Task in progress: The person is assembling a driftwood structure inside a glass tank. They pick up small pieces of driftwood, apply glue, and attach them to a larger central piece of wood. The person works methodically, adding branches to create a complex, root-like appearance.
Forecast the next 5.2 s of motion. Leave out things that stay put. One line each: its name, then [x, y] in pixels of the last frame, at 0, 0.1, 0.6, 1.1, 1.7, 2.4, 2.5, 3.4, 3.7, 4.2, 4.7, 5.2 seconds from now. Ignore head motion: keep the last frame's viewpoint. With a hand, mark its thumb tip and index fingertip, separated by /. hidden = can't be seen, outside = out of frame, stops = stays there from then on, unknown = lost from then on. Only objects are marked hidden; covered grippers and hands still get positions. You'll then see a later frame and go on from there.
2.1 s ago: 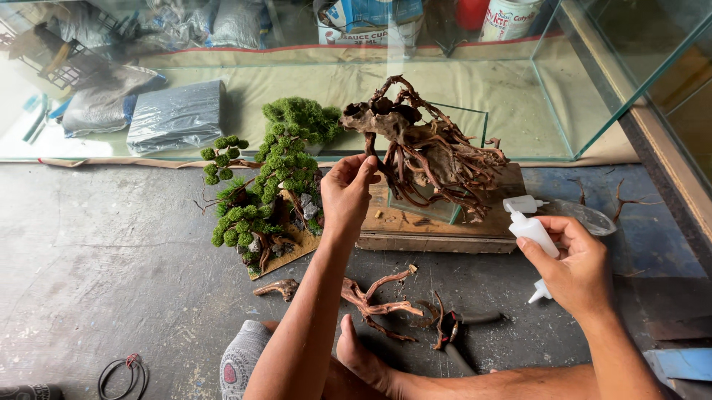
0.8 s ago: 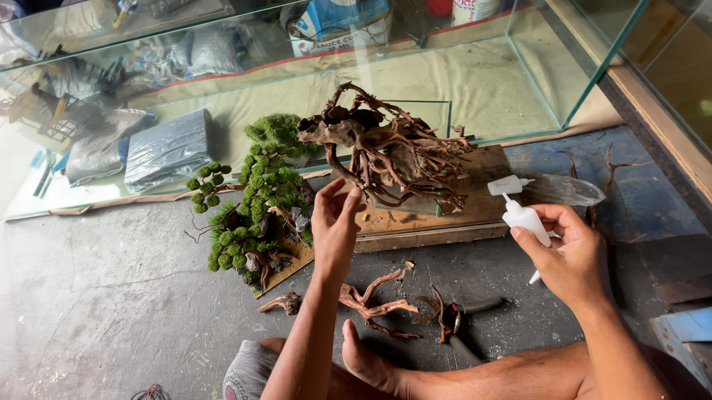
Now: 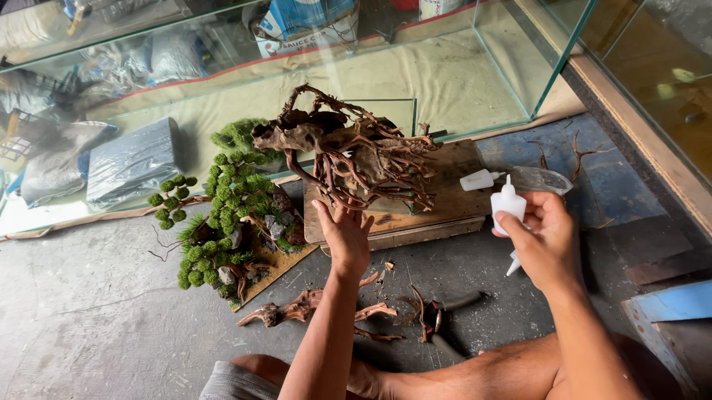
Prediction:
white glue bottle: [507, 208] [501, 205] [472, 92] [429, 84] [444, 101] [456, 121] [446, 129] [439, 142] [450, 150] [476, 219] [461, 228] [460, 228]
large driftwood structure with roots: [345, 147] [345, 147] [346, 147] [353, 152] [350, 151] [351, 142] [346, 137] [340, 135] stops
left hand: [311, 205]/[351, 190] [311, 203]/[344, 182] [375, 216]/[358, 190] [408, 222]/[366, 191] [399, 228]/[367, 195] [382, 223]/[382, 228] [370, 222]/[372, 228] [353, 220]/[355, 235] [346, 233]/[351, 234] [341, 229]/[321, 221] [344, 220]/[332, 223] [343, 221]/[332, 225]
right hand: [497, 213]/[513, 199] [492, 209]/[509, 196] [457, 100]/[476, 82] [410, 103]/[420, 92] [433, 121]/[442, 106] [439, 141]/[449, 131] [429, 147]/[440, 138] [417, 156]/[429, 149] [419, 158]/[438, 154] [446, 221]/[459, 222] [434, 232]/[447, 234] [433, 233]/[446, 236]

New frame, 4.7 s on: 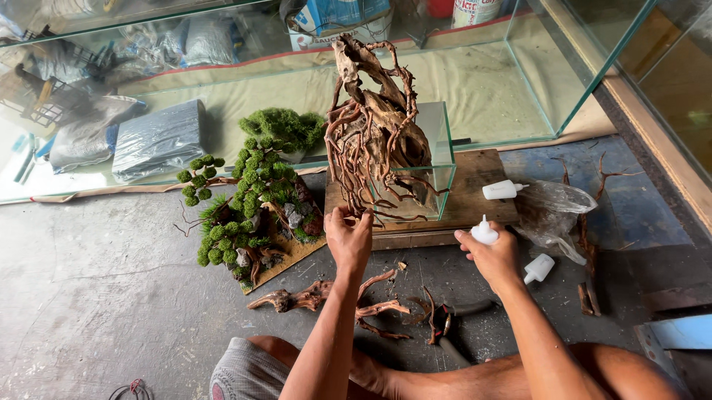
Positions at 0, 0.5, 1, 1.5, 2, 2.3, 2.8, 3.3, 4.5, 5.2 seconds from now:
white glue bottle: [484, 232] [483, 232] [449, 265] [445, 267] [449, 258] [454, 255] [454, 253] [457, 250] stops
thin driftwood twig: [431, 306] [431, 306] [431, 306] [428, 300] [397, 278] [402, 279] [401, 274] [398, 259] [331, 174] [330, 174]
left hand: [371, 212]/[358, 214] [369, 213]/[358, 216] [379, 257]/[361, 253] [396, 295]/[387, 285] [373, 276]/[373, 272] [369, 274]/[373, 275] [370, 276]/[374, 262] [377, 260]/[378, 252] [328, 159]/[330, 157] [325, 158]/[332, 159]
right hand: [457, 234]/[469, 237] [456, 234]/[468, 239] [434, 278]/[446, 263] [428, 283]/[434, 275] [420, 272]/[432, 267] [423, 267]/[436, 263] [421, 264]/[434, 260] [423, 260]/[436, 257] [427, 253]/[441, 251] [430, 255]/[440, 249]

